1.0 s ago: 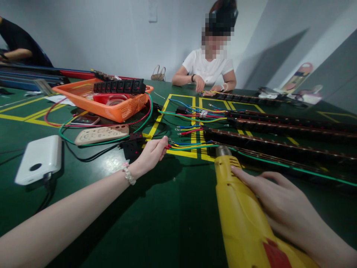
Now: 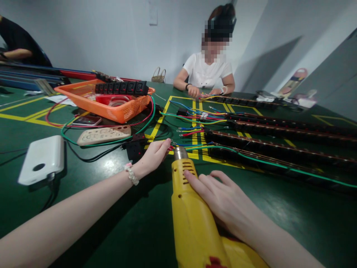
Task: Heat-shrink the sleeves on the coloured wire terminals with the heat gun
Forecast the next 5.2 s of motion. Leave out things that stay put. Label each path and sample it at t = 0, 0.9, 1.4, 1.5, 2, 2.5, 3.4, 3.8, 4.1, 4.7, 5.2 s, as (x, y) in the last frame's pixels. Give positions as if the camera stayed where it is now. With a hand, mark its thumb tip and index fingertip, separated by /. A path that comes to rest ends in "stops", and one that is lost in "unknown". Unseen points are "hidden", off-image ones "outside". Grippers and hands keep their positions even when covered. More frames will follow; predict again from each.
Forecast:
yellow heat gun: (193, 220) (238, 213) (236, 213) (235, 213) (203, 215) (192, 218) (224, 216) (237, 217) (228, 229) (226, 231) (232, 233)
bunch of blue, yellow and green wires with terminals: (188, 148) (188, 147) (187, 147) (187, 147) (182, 147) (188, 147) (187, 147) (194, 147) (199, 148) (212, 148) (213, 152)
left hand: (172, 139)/(164, 154) (172, 140)/(166, 155) (172, 140)/(166, 155) (172, 139)/(166, 154) (171, 139)/(166, 154) (171, 139)/(165, 154) (172, 141)/(166, 156) (177, 152)/(175, 152) (185, 155)/(182, 155) (204, 156)/(202, 148) (205, 157)/(202, 152)
right hand: (206, 194)/(185, 171) (252, 189)/(250, 158) (252, 193)/(241, 185) (250, 191)/(239, 185) (217, 194)/(209, 189) (207, 199)/(201, 191) (240, 197)/(231, 193) (256, 199)/(244, 194) (251, 213)/(237, 204) (256, 221)/(240, 207) (261, 219)/(243, 207)

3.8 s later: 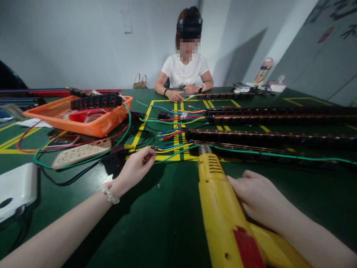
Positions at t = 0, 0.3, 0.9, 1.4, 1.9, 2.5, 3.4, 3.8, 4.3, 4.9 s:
yellow heat gun: (220, 210) (211, 225) (208, 227) (214, 228) (221, 222) (225, 217) (173, 222) (171, 222) (185, 218) (217, 209)
bunch of blue, yellow and green wires with terminals: (173, 150) (179, 149) (192, 146) (192, 151) (180, 157) (178, 158) stops
left hand: (156, 157)/(155, 157) (165, 159)/(163, 159) (184, 156)/(183, 148) (184, 157)/(183, 153) (168, 160)/(159, 159) (161, 157)/(159, 158) (159, 150)/(155, 160) stops
right hand: (234, 190)/(225, 187) (230, 204)/(220, 197) (234, 212)/(221, 200) (237, 208)/(223, 199) (238, 203)/(218, 166) (238, 198)/(222, 164) (193, 205)/(172, 169) (193, 202)/(172, 166) (206, 200)/(185, 165) (228, 193)/(215, 160)

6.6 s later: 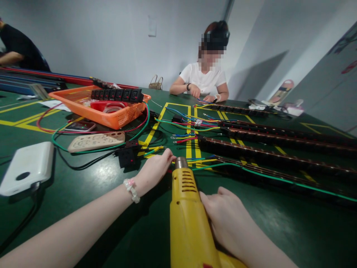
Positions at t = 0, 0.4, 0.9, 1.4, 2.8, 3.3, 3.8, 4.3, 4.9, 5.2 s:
yellow heat gun: (189, 225) (197, 229) (238, 226) (238, 228) (181, 229) (210, 228) (239, 227) (238, 227) (190, 224) (182, 225)
left hand: (174, 158)/(170, 160) (174, 157)/(166, 163) (173, 152)/(164, 162) stops
right hand: (208, 211)/(198, 206) (219, 217)/(209, 217) (252, 205)/(246, 211) (259, 208)/(248, 209) (204, 203)/(200, 202) (239, 209)/(227, 207) (260, 205)/(246, 205) (259, 204)/(246, 205) (214, 207)/(206, 202) (203, 210)/(197, 205)

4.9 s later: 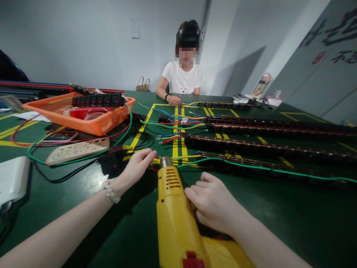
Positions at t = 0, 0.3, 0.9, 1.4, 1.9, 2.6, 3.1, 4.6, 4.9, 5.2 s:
yellow heat gun: (176, 221) (168, 224) (169, 224) (211, 216) (221, 219) (201, 224) (174, 228) (217, 215) (213, 218) (192, 225)
right hand: (198, 202)/(191, 198) (187, 206)/(183, 202) (190, 207)/(186, 202) (228, 199)/(221, 201) (237, 199)/(227, 204) (214, 208)/(208, 210) (195, 214)/(186, 210) (230, 198)/(214, 171) (225, 198)/(206, 171) (208, 205)/(184, 177)

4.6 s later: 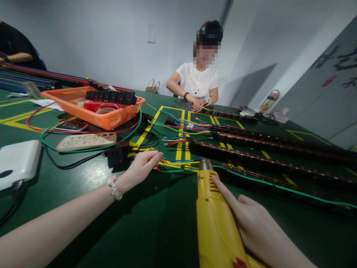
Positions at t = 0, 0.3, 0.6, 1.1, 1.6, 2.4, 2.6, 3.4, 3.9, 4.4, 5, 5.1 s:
yellow heat gun: (215, 223) (211, 225) (190, 229) (163, 231) (168, 233) (218, 229) (216, 229) (175, 232) (161, 237) (163, 235) (196, 233) (206, 232)
right hand: (229, 208)/(216, 178) (225, 207)/(210, 178) (208, 211)/(187, 180) (181, 212)/(162, 181) (188, 213)/(168, 183) (231, 208)/(219, 177) (229, 209)/(221, 178) (194, 208)/(178, 176) (184, 214)/(162, 181) (189, 215)/(164, 181) (219, 210)/(194, 181) (225, 208)/(203, 180)

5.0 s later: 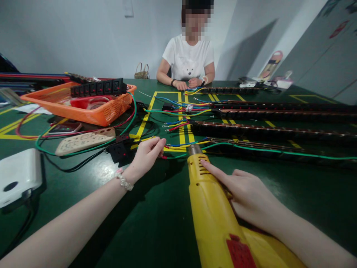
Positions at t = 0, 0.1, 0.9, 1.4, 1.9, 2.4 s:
yellow heat gun: (212, 208) (222, 206) (228, 203) (215, 206) (184, 217) (191, 215)
right hand: (231, 185)/(203, 161) (237, 182)/(212, 158) (237, 184)/(227, 154) (225, 187)/(212, 154) (205, 195)/(182, 160) (212, 193)/(189, 159)

